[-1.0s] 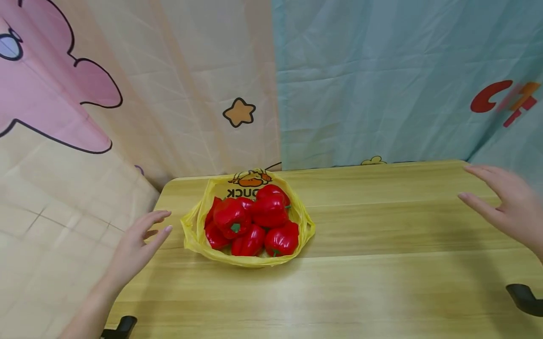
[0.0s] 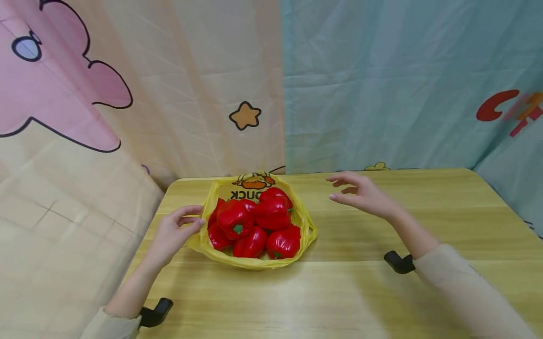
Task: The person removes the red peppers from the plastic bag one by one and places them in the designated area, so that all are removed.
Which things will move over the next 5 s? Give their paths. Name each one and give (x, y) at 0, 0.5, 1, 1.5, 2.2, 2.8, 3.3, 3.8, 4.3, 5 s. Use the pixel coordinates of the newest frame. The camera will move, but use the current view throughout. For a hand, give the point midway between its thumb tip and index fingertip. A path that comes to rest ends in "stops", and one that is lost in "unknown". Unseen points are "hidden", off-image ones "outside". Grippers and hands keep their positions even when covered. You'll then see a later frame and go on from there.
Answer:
red bell pepper: (273, 213) (273, 213) (273, 213) (273, 213) (272, 213) (275, 202) (295, 187) (315, 187) (329, 191) (340, 199)
right hand: (328, 189) (294, 196) (276, 201) (273, 204) (270, 207) (278, 194) (299, 180) (319, 180) (334, 184) (346, 192)

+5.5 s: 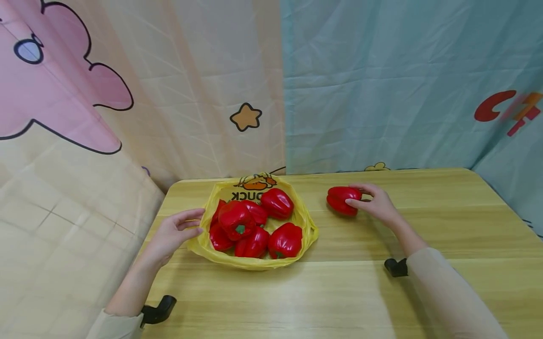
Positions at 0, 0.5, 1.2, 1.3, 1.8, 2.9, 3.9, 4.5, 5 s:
red bell pepper: (344, 201) (341, 195) (336, 186) (335, 186) (331, 184) stops
right hand: (348, 193) (344, 188) (336, 181) (335, 180) (331, 179) (326, 175) (287, 185) (266, 192) (248, 201)

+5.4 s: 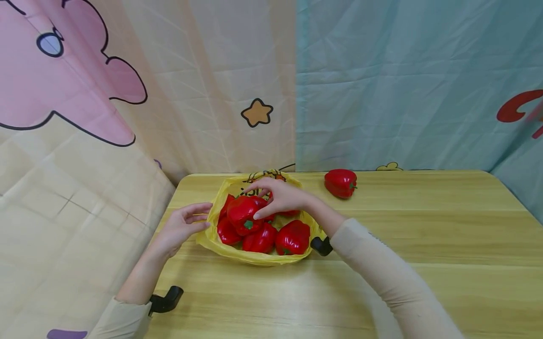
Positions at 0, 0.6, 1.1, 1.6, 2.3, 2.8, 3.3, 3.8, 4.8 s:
red bell pepper: (245, 216) (245, 216) (245, 216) (245, 216) (248, 211) (256, 203) (267, 195) (284, 186) (318, 178)
right hand: (247, 205) (242, 210) (238, 212) (239, 213) (243, 209) (252, 202) (264, 194) (282, 186) (316, 176)

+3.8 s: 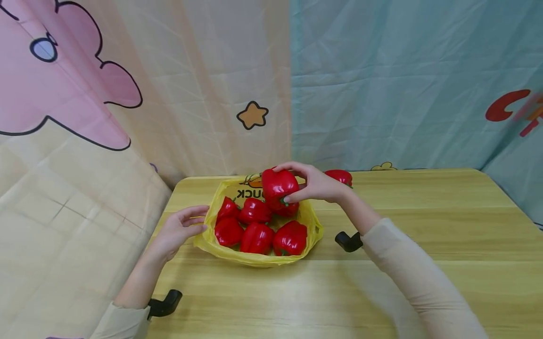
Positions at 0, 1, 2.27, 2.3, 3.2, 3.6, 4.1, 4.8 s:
red bell pepper: (280, 187) (313, 179) (350, 191) (351, 191) (366, 200) (367, 201) (368, 200) (367, 195)
right hand: (278, 187) (311, 177) (351, 189) (352, 190) (365, 196) (368, 196) (369, 194) (369, 190)

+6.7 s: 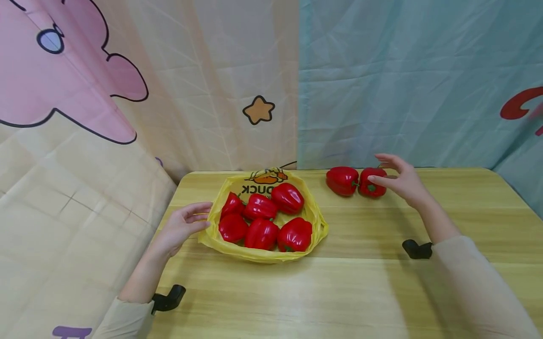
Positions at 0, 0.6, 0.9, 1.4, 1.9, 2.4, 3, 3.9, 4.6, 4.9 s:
right hand: (373, 166) (351, 176) (336, 187) (310, 206) (297, 219) (296, 227) (292, 235) (290, 239) (291, 235) (292, 234)

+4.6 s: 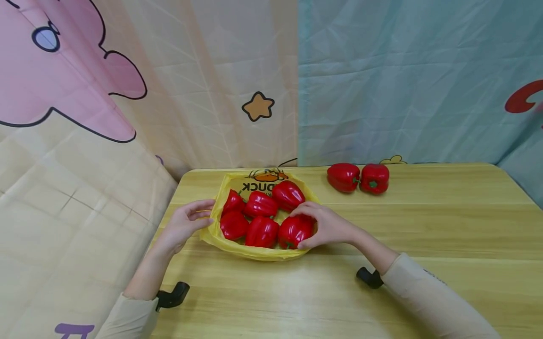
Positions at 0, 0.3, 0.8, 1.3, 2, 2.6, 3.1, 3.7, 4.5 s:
red bell pepper: (295, 232) (295, 231) (296, 227) (298, 218) (308, 207) (323, 199) (331, 198) (346, 193) (378, 190)
right hand: (292, 233) (293, 232) (293, 228) (298, 219) (309, 207) (323, 199) (335, 196) (351, 193) (383, 189)

